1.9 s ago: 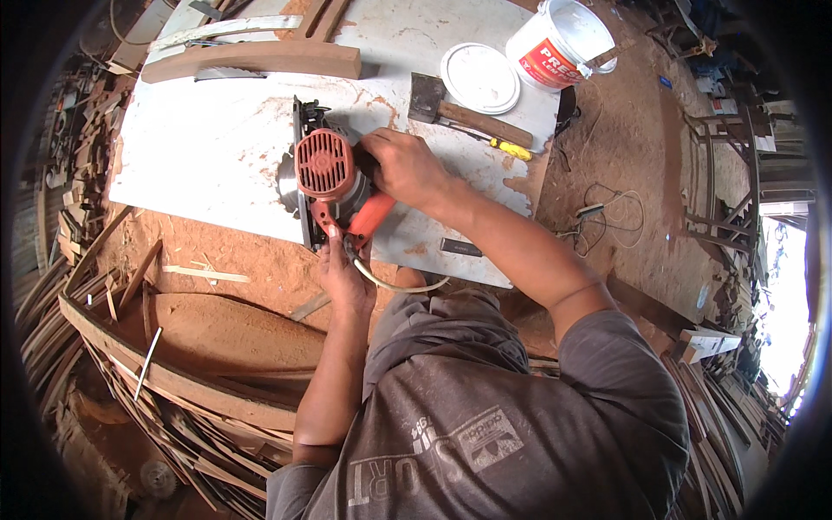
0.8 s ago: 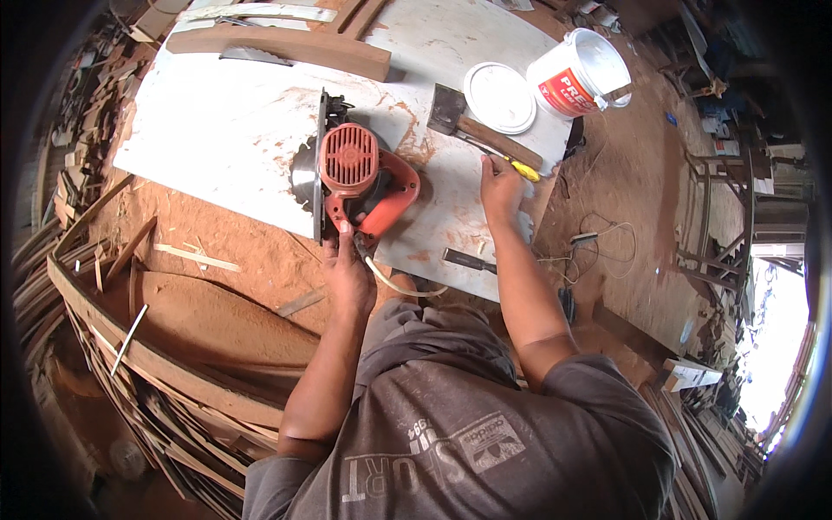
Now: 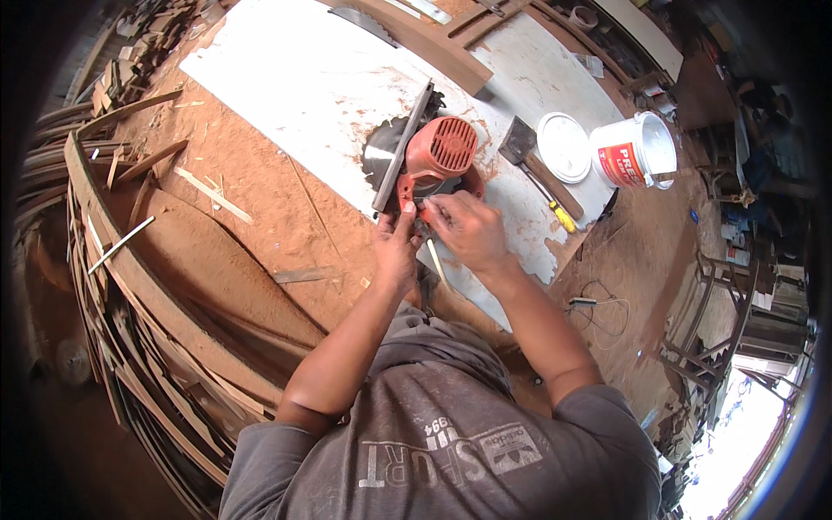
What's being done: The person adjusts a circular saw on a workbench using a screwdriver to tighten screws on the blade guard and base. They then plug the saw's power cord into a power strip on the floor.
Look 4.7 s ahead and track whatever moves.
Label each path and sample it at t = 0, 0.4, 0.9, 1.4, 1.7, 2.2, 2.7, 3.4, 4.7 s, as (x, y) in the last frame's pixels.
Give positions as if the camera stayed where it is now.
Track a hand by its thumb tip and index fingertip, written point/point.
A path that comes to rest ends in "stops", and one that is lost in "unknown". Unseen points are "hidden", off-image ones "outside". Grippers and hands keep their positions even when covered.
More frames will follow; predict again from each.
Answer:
yellow-handled screwdriver: (555, 208) (555, 208) (555, 208) (552, 206) (520, 278) (485, 281) (479, 279) (439, 228) (446, 235)
right hand: (433, 207)/(439, 200) (425, 200)/(426, 194) (495, 195)/(496, 182) (551, 219)/(559, 210) (528, 283)/(535, 265) (491, 292)/(495, 275) (477, 301)/(481, 282) (458, 241)/(474, 220) (468, 242)/(480, 220)

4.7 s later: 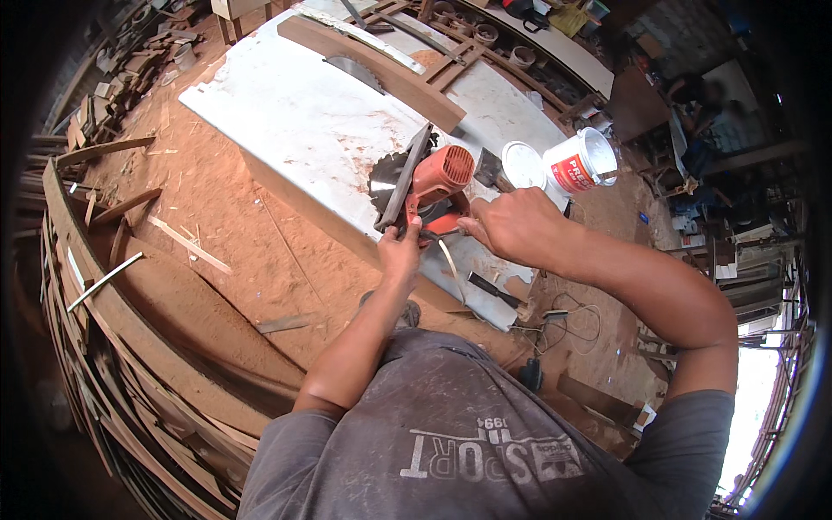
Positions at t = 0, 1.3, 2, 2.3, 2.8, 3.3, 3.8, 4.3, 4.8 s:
yellow-handled screwdriver: (464, 226) (475, 228) (468, 239) (475, 232) (513, 232) (503, 228) (482, 215) (481, 212) (492, 215)
left hand: (418, 218)/(413, 223) (420, 220)/(418, 224) (423, 223)/(425, 227) (416, 219)/(419, 227) (393, 238)/(403, 232) (435, 225)/(436, 223) (442, 226)/(436, 223) stops
right hand: (479, 232)/(484, 216) (482, 234)/(490, 226) (482, 249)/(478, 240) (482, 240)/(477, 233) (518, 243)/(507, 228) (513, 238)/(498, 225) (506, 221)/(506, 213) (494, 221)/(496, 204) (504, 220)/(512, 213)

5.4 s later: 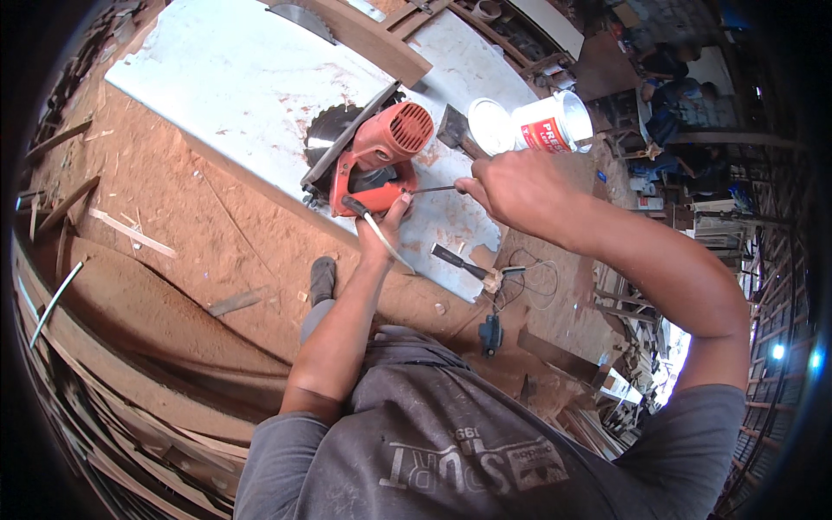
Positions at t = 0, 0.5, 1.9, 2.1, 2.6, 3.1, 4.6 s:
yellow-handled screwdriver: (458, 188) (457, 189) (446, 194) (445, 195) (469, 155) (465, 157) (448, 140)
left hand: (405, 196)/(398, 192) (403, 196)/(395, 191) (403, 197)/(392, 187) (402, 199)/(392, 190) (391, 189)/(384, 170) (392, 189)/(386, 167) (393, 191)/(390, 175)
right hand: (475, 190)/(483, 171) (473, 194)/(481, 182) (482, 211)/(462, 196) (458, 202)/(458, 194) (473, 163)/(469, 148) (470, 165)/(466, 152) (471, 146)/(461, 121)

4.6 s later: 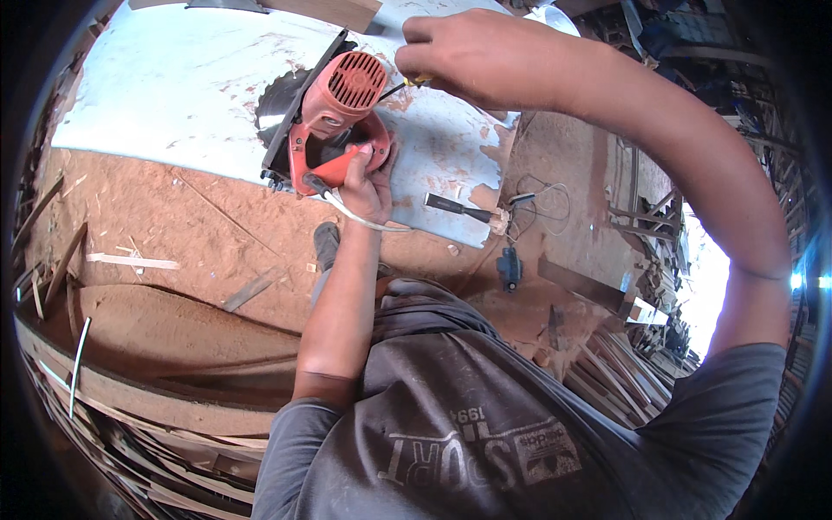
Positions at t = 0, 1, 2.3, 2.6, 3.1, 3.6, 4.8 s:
yellow-handled screwdriver: (410, 82) (413, 72) (391, 86) (411, 74) (405, 79) (404, 89) (356, 125)
left hand: (368, 149)/(363, 132) (371, 150)/(360, 124) (370, 149)/(361, 130) (371, 148)/(363, 133) (374, 148)/(366, 135) (375, 151)/(368, 132) (312, 142)/(315, 141)
right hand: (440, 83)/(422, 56) (424, 60)/(425, 46) (415, 85)/(397, 65) (414, 67)/(432, 57) (407, 77)/(423, 66) (421, 82)/(427, 74) (373, 139)/(372, 118)

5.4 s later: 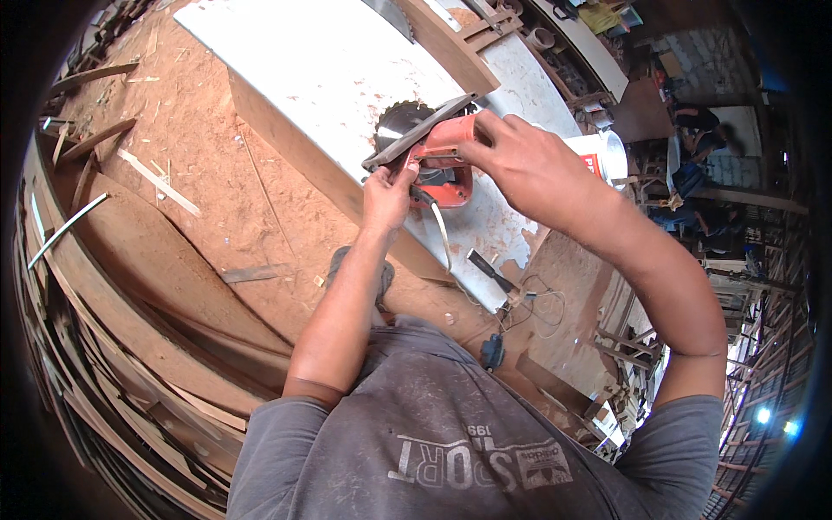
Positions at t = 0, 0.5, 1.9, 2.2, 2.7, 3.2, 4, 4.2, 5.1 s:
yellow-handled screwdriver: (452, 155) (465, 152) (471, 142) (471, 147) (457, 152) (455, 149) (449, 156) (490, 156) (481, 176)
left hand: (414, 163)/(410, 166) (416, 163)/(410, 165) (411, 164)/(408, 168) (412, 165)/(412, 167) (414, 163)/(413, 165) (415, 164)/(414, 164) (417, 168)/(415, 167) (411, 166)/(408, 166) (445, 157)/(450, 145)
right hand: (490, 165)/(470, 148) (487, 157)/(484, 134) (483, 148)/(485, 127) (479, 157)/(483, 142) (488, 168)/(469, 152) (471, 154)/(473, 148) (459, 169)/(468, 179) (488, 152)/(480, 157) (467, 182)/(478, 171)

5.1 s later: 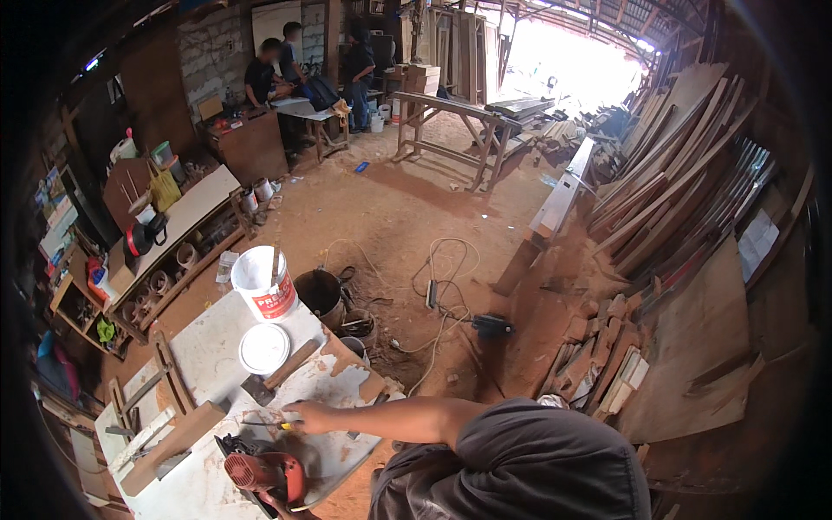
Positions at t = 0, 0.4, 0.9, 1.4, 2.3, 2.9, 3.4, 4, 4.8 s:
red circular saw: (261, 473) (260, 478) (262, 480) (258, 477) (575, 287) (555, 369) (490, 362) (428, 316) (419, 287)
left hand: (266, 472)/(260, 452) (268, 501)/(266, 467) outside (361, 514)/(352, 503) (463, 321)/(452, 328) (477, 147)/(473, 137) (469, 97)/(462, 103) (487, 81)/(490, 86) (429, 213)/(432, 215)
right hand: (292, 426)/(284, 413) (289, 481)/(297, 486) (278, 473)/(278, 476) (266, 479)/(262, 475) (585, 287)/(583, 280) (564, 355)/(566, 359) (505, 356)/(509, 359) (439, 313)/(436, 324) (425, 285)/(424, 296)

